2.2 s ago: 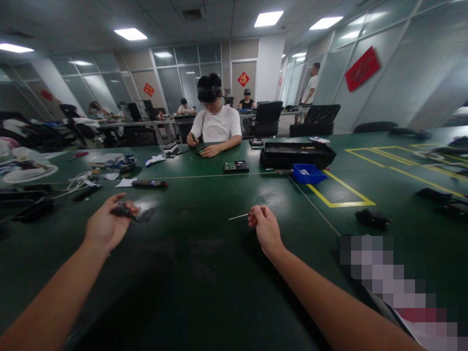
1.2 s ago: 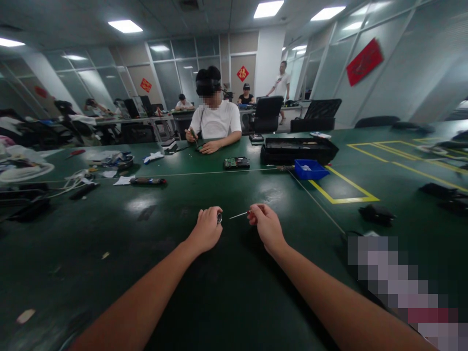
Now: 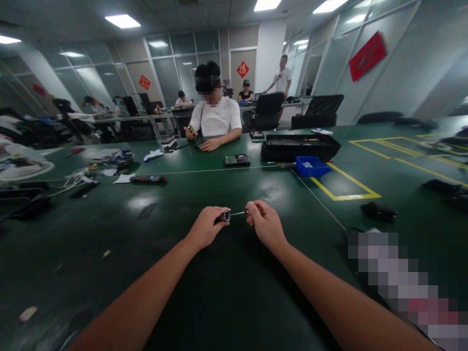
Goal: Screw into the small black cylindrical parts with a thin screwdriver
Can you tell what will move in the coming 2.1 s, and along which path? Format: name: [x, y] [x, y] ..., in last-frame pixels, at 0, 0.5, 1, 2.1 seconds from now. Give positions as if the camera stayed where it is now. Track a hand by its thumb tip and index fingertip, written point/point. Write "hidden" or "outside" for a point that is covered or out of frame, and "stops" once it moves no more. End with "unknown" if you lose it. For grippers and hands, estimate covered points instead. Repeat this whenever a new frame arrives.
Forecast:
thin screwdriver: [244, 213] [246, 208] [246, 209] [253, 203]
small black cylindrical part: [223, 216] [224, 214] [223, 215] [219, 208]
left hand: [227, 222]/[231, 211] [228, 218]/[232, 207] [227, 221]/[230, 209] [224, 212]/[224, 201]
right hand: [249, 204]/[246, 210] [256, 197]/[253, 204] [256, 199]/[252, 203] [258, 199]/[256, 198]

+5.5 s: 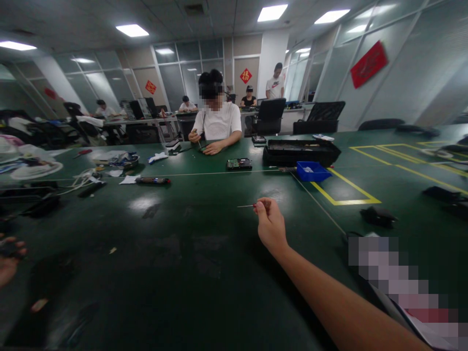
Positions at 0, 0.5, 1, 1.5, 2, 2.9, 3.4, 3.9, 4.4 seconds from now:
thin screwdriver: [252, 206] [252, 205] [252, 206] [252, 206] [248, 215] [244, 210] stops
small black cylindrical part: hidden hidden hidden [160, 207] [228, 215] stops
right hand: [258, 202]/[256, 201] [259, 203]/[257, 201] [258, 202]/[256, 202] [258, 202]/[256, 202] [249, 205]/[250, 212] [252, 205]/[250, 205] [250, 206]/[249, 207] [246, 207]/[255, 224] [245, 207]/[251, 220]

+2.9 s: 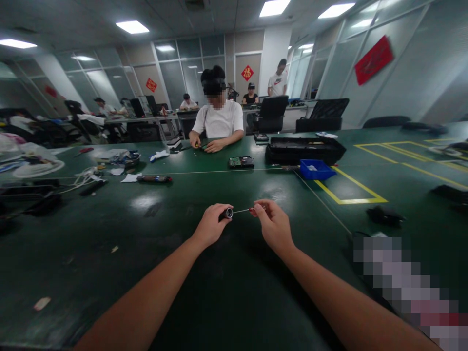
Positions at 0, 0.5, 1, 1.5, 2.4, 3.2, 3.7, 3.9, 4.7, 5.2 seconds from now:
thin screwdriver: [248, 210] [248, 211] [247, 214] [246, 212] [247, 211] [250, 212] [250, 209] [251, 209] [258, 205] [259, 203]
small black cylindrical part: [227, 214] [228, 214] [227, 213] [227, 214] [227, 212] [229, 214] [229, 214] [230, 213] [222, 204] [236, 211]
left hand: [230, 219]/[234, 208] [231, 220]/[235, 208] [230, 218]/[233, 206] [230, 218]/[233, 207] [230, 218]/[234, 206] [232, 219]/[236, 207] [233, 219]/[236, 207] [232, 216]/[238, 206] [229, 208]/[227, 198] [242, 214]/[241, 211]
right hand: [256, 205]/[254, 205] [254, 205]/[252, 207] [249, 206]/[258, 224] [248, 206]/[254, 220] [250, 208]/[249, 209] [258, 203]/[251, 207] [259, 202]/[255, 204] [265, 199]/[258, 204] [267, 198]/[264, 201] [270, 197]/[266, 200]

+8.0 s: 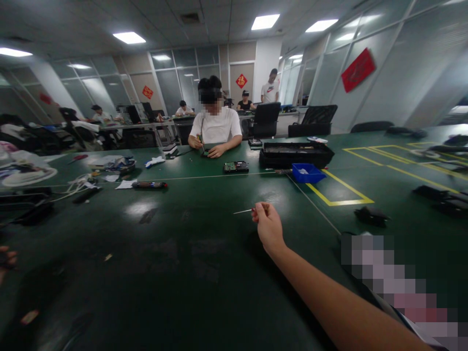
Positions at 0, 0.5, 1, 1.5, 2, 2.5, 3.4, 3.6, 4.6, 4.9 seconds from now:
small black cylindrical part: hidden [45, 234] [161, 209] [225, 211] [224, 215] [226, 216] stops

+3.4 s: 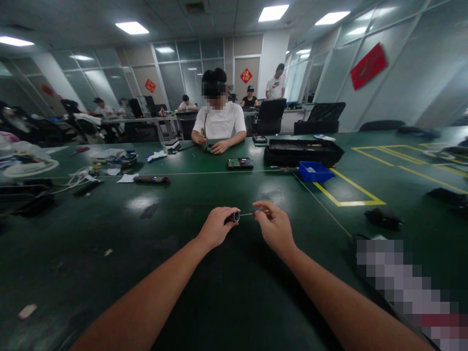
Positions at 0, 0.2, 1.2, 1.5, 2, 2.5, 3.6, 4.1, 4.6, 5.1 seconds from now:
right hand: [256, 207]/[252, 206] [261, 203]/[255, 204] [271, 199]/[267, 205] [266, 200]/[262, 204] [264, 200]/[260, 204] [257, 201]/[257, 210] [269, 198]/[260, 204] [266, 198]/[260, 204] [258, 202]/[257, 206] [258, 203]/[253, 206]

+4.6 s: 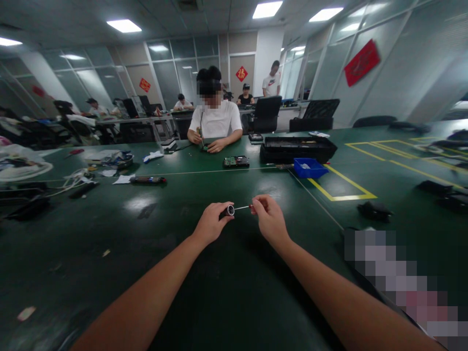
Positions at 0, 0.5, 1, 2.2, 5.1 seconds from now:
thin screwdriver: [248, 207] [247, 208] [252, 206] [255, 201] [251, 204]
left hand: [232, 216]/[234, 204] [231, 215]/[233, 204] [233, 215]/[236, 203] [230, 205]/[233, 206] unknown
right hand: [254, 199]/[252, 203] [253, 200]/[248, 203] [263, 195]/[259, 201] [266, 194]/[262, 198] [262, 196]/[257, 201]

